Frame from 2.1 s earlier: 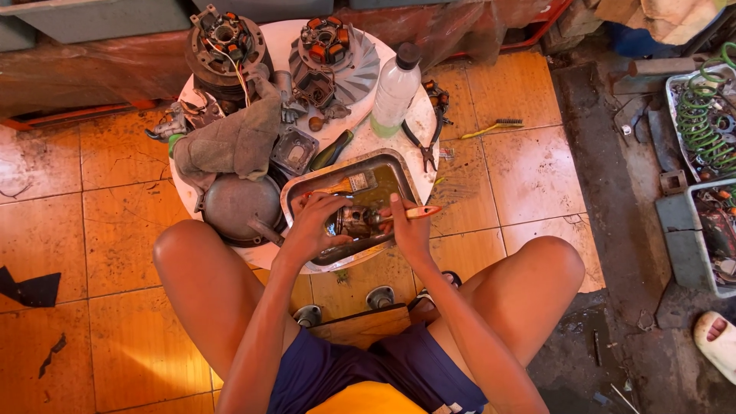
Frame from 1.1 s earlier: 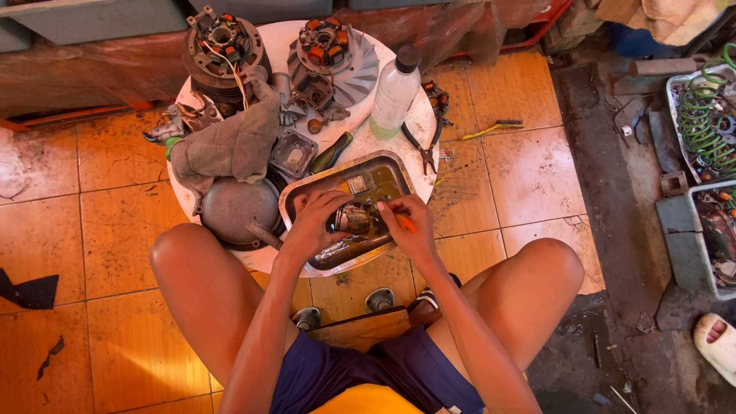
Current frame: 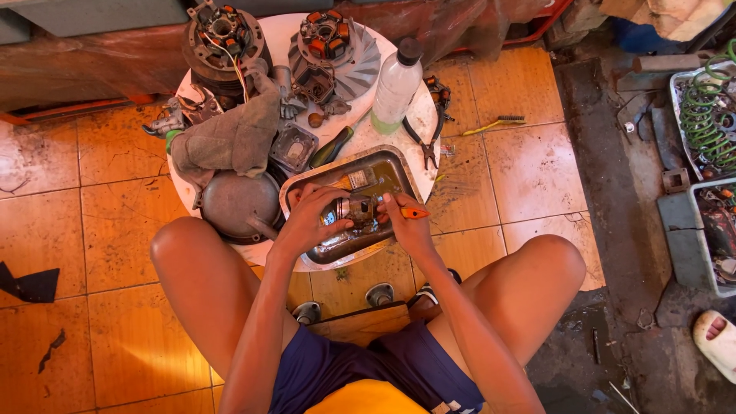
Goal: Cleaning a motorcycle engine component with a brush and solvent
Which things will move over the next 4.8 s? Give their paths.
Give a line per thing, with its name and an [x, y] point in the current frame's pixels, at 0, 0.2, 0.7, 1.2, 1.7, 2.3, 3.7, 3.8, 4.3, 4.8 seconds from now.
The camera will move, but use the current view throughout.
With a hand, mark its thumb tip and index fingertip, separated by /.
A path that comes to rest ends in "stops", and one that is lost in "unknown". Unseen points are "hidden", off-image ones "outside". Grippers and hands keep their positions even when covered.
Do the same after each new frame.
left hand: [353, 225]/[350, 195] [352, 220]/[350, 194] [352, 202]/[351, 187] [348, 198]/[349, 187] [349, 198]/[350, 188] [352, 204]/[349, 191] [354, 225]/[343, 205] stops
right hand: [386, 194]/[378, 211] [401, 187]/[390, 202] [384, 195]/[376, 208] [382, 199]/[374, 217] [387, 194]/[380, 213] stops

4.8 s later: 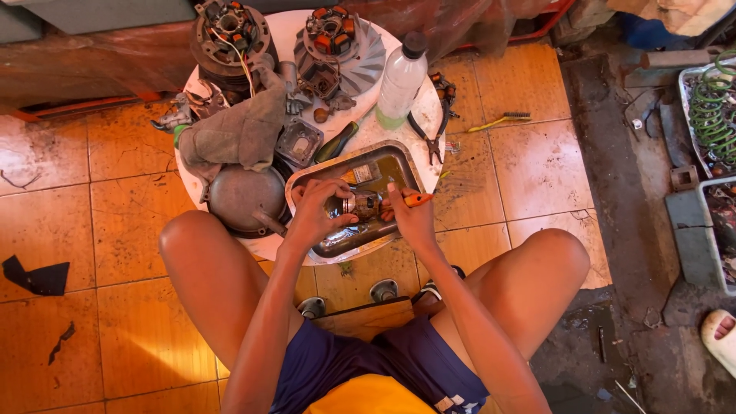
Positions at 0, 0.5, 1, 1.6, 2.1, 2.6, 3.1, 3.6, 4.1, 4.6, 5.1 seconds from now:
metal engine piston: [361, 205] [359, 205] [358, 205] [359, 204] [359, 207] [346, 206] [354, 202] [354, 205] [344, 209] [338, 212] [338, 213]
paintbrush with orange-tipped handle: [403, 201] [404, 200] [401, 201] [412, 200] [404, 202] [414, 199] [406, 207] [411, 210] [436, 201] [399, 213] [400, 203]
left hand: [358, 220]/[347, 200] [357, 220]/[345, 200] [355, 218]/[347, 199] [358, 226]/[352, 188] [351, 229]/[355, 189] [334, 225]/[344, 190] [347, 221]/[352, 182] [354, 223]/[353, 183] [352, 231]/[341, 192] [350, 228]/[323, 192] [357, 228]/[330, 188]
right hand: [386, 184]/[380, 205] [397, 181]/[386, 199] [387, 186]/[381, 206] [408, 179]/[403, 196] [393, 184]/[385, 200] [408, 179]/[404, 194] [388, 189]/[380, 207] [394, 193]/[385, 214] [434, 184]/[415, 197] [387, 209]/[394, 203] [386, 200]/[387, 195]

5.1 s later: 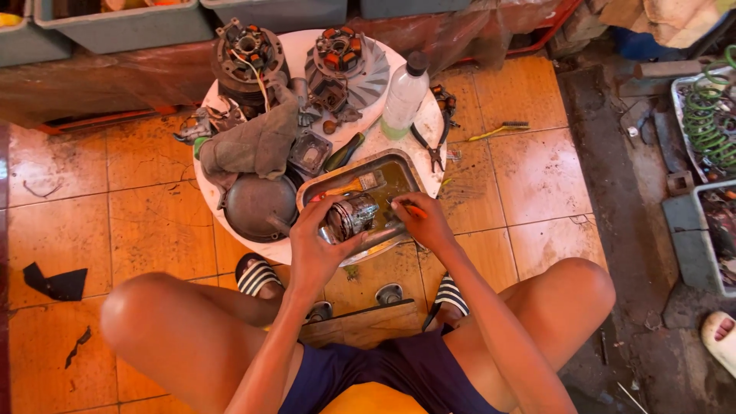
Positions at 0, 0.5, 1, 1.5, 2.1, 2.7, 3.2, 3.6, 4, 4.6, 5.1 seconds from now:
metal engine piston: [350, 216] [348, 194] [347, 203] [343, 217] [351, 214] [359, 209] [359, 208] [365, 211] stops
left hand: [367, 230]/[342, 194] [368, 198]/[341, 177] [357, 211]/[336, 205] [366, 226]/[338, 196] [367, 225]/[341, 189] [368, 232]/[348, 188] [366, 229]/[347, 185] [375, 229]/[354, 186] stops
right hand: [393, 205]/[393, 201] [388, 209]/[387, 203] [400, 202]/[399, 201] [396, 202]/[398, 205] [397, 184]/[396, 197] [386, 188]/[378, 209] [379, 184]/[372, 209] [374, 188]/[369, 211] [375, 187]/[372, 211] [380, 190]/[378, 215] [386, 185]/[383, 206]

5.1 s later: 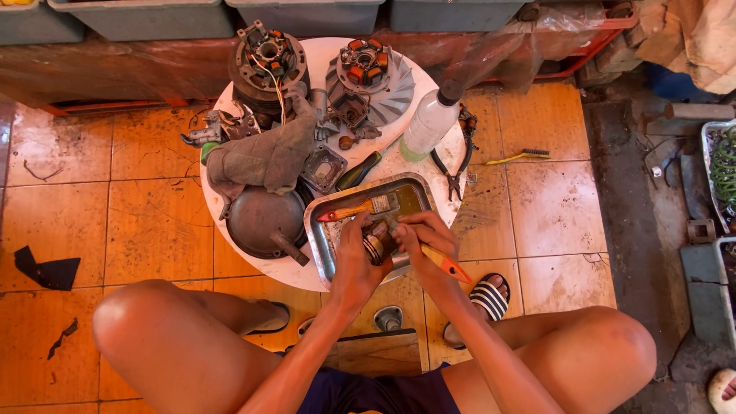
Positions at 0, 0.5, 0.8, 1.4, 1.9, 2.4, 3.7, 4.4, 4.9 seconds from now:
metal engine piston: [378, 241] [375, 236] [375, 236] [374, 238] [368, 243] [358, 239] [345, 242] [362, 234] [352, 235]
paintbrush with orange-tipped handle: [429, 252] [426, 262] [430, 259] [433, 258] [426, 258] [423, 256] [426, 254] [439, 275] [418, 276]
left hand: [386, 263]/[366, 214] [391, 259]/[363, 210] [392, 263]/[363, 212] [392, 257]/[363, 215] [390, 264]/[357, 220] [374, 257]/[345, 215] [366, 244]/[345, 230] [367, 220]/[348, 221] [352, 219]/[337, 215]
right hand: [404, 223]/[398, 243] [396, 237]/[389, 251] [401, 239]/[391, 260] [410, 231]/[397, 252] [392, 235]/[384, 261] [397, 237]/[389, 259] [414, 237]/[408, 236] [433, 255]/[412, 251] [402, 256]/[382, 255]

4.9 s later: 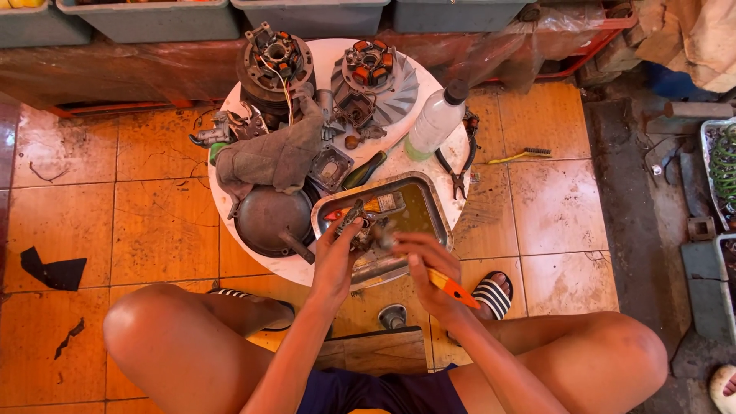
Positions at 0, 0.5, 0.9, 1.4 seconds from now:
right hand: [414, 253]/[393, 252] [401, 250]/[382, 256] [409, 247]/[390, 256] [399, 249]/[383, 254]

